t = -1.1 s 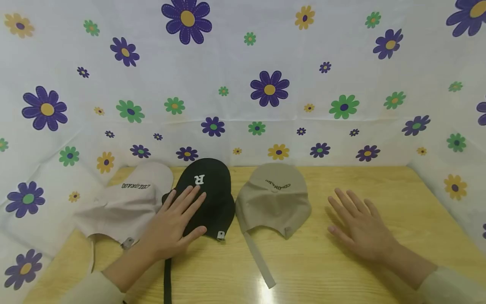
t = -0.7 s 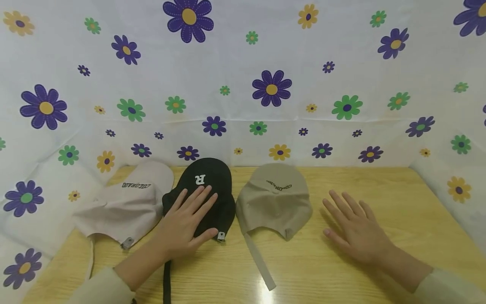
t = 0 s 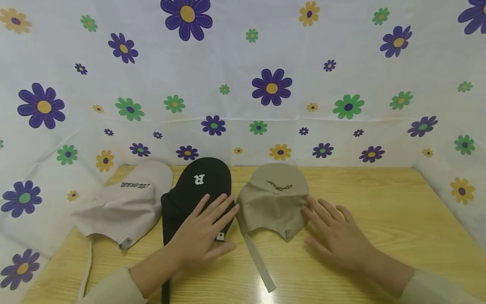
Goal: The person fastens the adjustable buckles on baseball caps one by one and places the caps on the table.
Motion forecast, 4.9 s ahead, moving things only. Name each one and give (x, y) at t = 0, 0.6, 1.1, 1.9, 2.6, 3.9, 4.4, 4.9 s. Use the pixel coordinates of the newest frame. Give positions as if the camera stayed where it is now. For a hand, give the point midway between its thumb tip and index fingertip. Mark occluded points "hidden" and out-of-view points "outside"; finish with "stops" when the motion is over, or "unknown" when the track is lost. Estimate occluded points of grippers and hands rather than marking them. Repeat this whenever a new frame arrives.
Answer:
left hand: (230, 220) (241, 222) (247, 232) (254, 253) (255, 255) (251, 243) (250, 236) (249, 236)
right hand: (294, 218) (287, 222) (282, 228) (277, 230) (280, 230) (279, 227) (278, 227) (274, 231)

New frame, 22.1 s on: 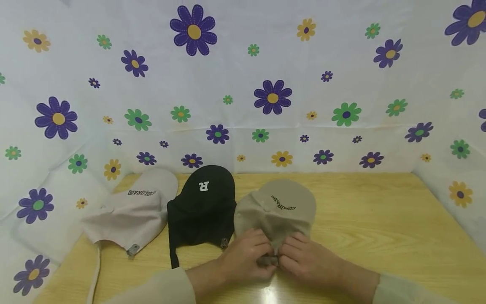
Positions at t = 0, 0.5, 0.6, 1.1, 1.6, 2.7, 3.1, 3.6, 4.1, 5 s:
right hand: (270, 256) (271, 256) (272, 256) (272, 255) (273, 256) (275, 255) (278, 254) stops

